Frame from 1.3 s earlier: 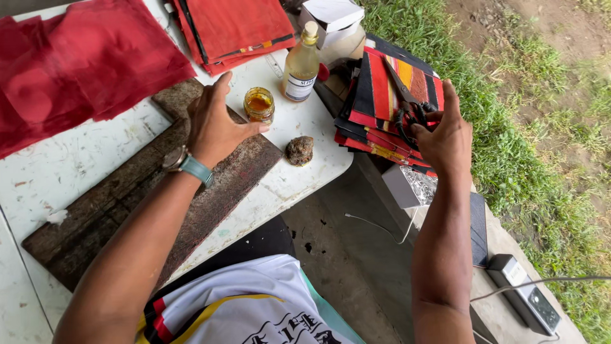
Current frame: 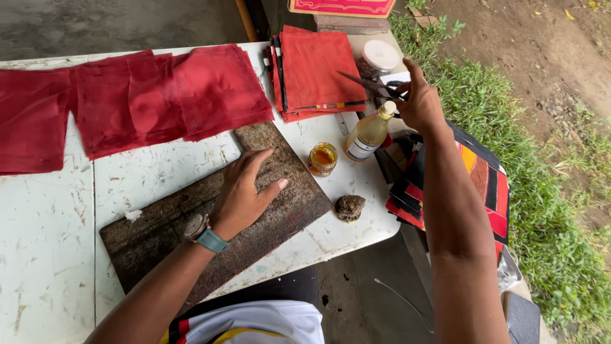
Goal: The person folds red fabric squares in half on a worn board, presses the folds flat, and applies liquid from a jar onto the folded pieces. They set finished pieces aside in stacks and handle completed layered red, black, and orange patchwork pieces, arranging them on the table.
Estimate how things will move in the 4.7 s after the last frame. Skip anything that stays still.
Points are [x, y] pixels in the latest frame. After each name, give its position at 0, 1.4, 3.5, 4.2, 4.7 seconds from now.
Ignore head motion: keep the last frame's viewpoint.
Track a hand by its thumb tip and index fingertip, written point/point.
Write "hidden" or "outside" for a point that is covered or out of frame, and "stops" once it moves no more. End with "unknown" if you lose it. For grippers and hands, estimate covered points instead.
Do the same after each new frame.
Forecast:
large metal scissors: [380, 90] [366, 97] stops
stack of red, black and orange patchwork pieces: [473, 180] [473, 180] [449, 177] [414, 208] [352, 265]
left hand: [283, 182]/[270, 150] [371, 241]/[372, 211] [325, 241]/[302, 191] [165, 274]/[153, 237] [184, 223]/[254, 207]
right hand: [395, 103]/[405, 58] [429, 252]/[453, 174] [467, 225]/[484, 185] unknown

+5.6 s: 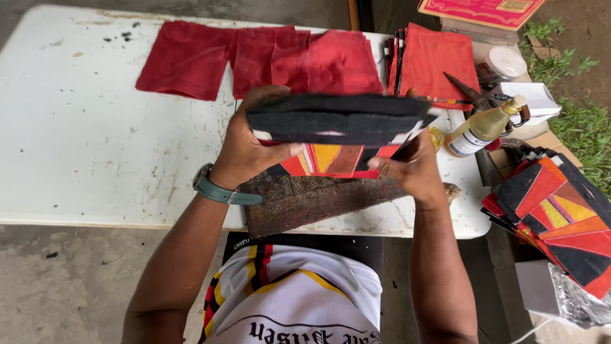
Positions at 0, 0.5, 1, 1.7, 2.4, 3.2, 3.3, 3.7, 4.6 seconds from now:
stack of red, black and orange patchwork pieces: [334, 136] [333, 141] [329, 149] [312, 178] [315, 175] [348, 169] [343, 154] [344, 159] [340, 160]
left hand: [297, 151]/[282, 98] [309, 161]/[291, 122] [307, 169]/[288, 129] [318, 161]/[337, 132] [316, 157]/[334, 139] [370, 174]/[399, 150] [357, 214]/[392, 185] [362, 189]/[376, 177] [353, 191]/[372, 180]
right hand: [367, 166]/[389, 125] [352, 171]/[378, 134] [348, 172]/[366, 143] [432, 201]/[488, 167] [455, 174]/[448, 144] [452, 163]/[425, 153] [455, 163]/[426, 150] [462, 182]/[439, 156] [406, 238]/[402, 186]

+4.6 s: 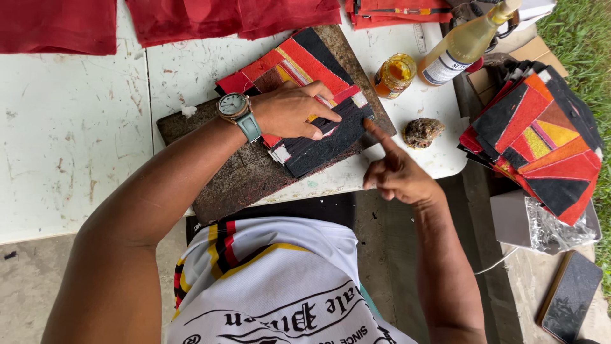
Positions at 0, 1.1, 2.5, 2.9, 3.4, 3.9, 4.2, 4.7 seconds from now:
stack of red, black and orange patchwork pieces: [296, 103] [297, 103] [301, 101] [295, 102] [296, 102] [301, 99] [308, 103] [298, 107]
left hand: [316, 139]/[336, 122] [318, 136]/[337, 113] [320, 136]/[338, 115] [318, 137]/[337, 115] [316, 136]/[334, 116] [293, 64]/[286, 30] [273, 97]/[241, 74] [253, 86]/[246, 89]
right hand: [379, 184]/[371, 124] [355, 200]/[344, 142] [350, 196]/[341, 154] [386, 149]/[376, 113] [351, 194]/[347, 139] [338, 192]/[346, 146] [345, 185]/[386, 129] [356, 170]/[395, 135]

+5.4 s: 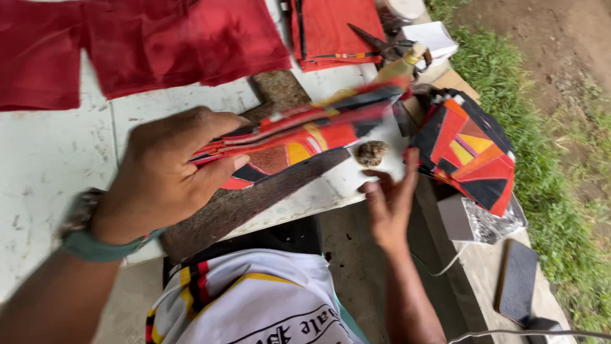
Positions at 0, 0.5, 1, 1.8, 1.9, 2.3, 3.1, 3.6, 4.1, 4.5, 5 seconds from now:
stack of red, black and orange patchwork pieces: [296, 134] [584, 149] [481, 153] [450, 151] stops
single red, black and yellow patchwork piece: hidden hidden [480, 151] [520, 137] [466, 135] [269, 159] [271, 145] stops
left hand: [243, 155]/[241, 123] [487, 136]/[481, 105] [439, 145]/[433, 125] [463, 132]/[461, 115] [389, 130]/[386, 110] [231, 133]/[230, 120] [232, 121]/[230, 106] [263, 159]/[267, 135] [276, 149]/[309, 109] [275, 147]/[308, 117] [293, 115]/[295, 117]
right hand: [372, 183]/[416, 153] outside [600, 245]/outside outside/[590, 256] unknown

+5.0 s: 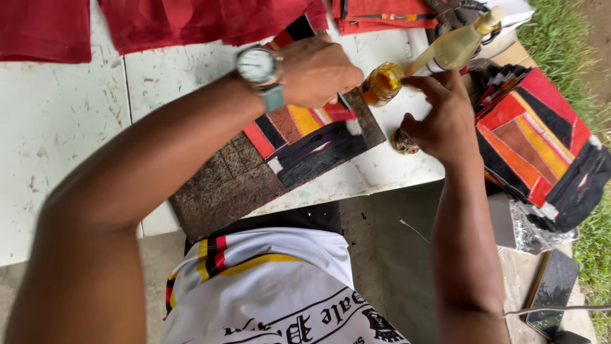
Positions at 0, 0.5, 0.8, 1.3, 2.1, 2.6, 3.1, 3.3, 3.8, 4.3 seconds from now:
single red, black and yellow patchwork piece: [301, 119] [283, 106] [279, 126] [290, 124] [294, 121] stops
left hand: [327, 84]/[329, 87] [277, 82]/[275, 62] [265, 105]/[273, 81] [272, 109]/[287, 87] stops
right hand: [408, 121]/[409, 86] [412, 106]/[392, 80] [415, 118]/[400, 87] [426, 189]/[427, 116] [318, 223]/[307, 164] [351, 196]/[349, 135] [313, 221]/[302, 160] [318, 210]/[319, 154] [313, 219]/[305, 179] [340, 190]/[326, 150]

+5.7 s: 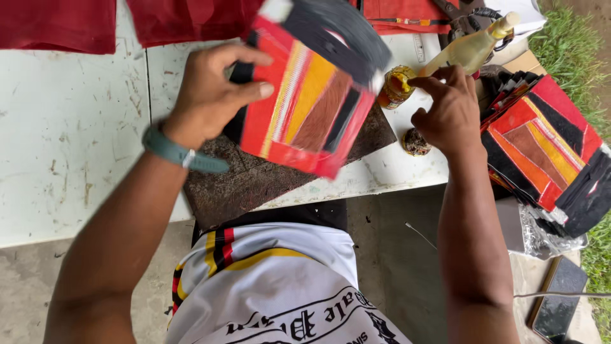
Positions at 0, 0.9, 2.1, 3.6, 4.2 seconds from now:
single red, black and yellow patchwork piece: [310, 88] [297, 120] [297, 120] [300, 117] [302, 118]
left hand: [268, 92]/[267, 69] [274, 151]/[269, 125] [271, 151]/[268, 125] [266, 143]/[261, 118] [259, 81]/[238, 38]
right hand: [426, 113]/[416, 86] [354, 210]/[346, 161] [405, 106]/[405, 95] [304, 235]/[300, 177] [329, 214]/[327, 181]

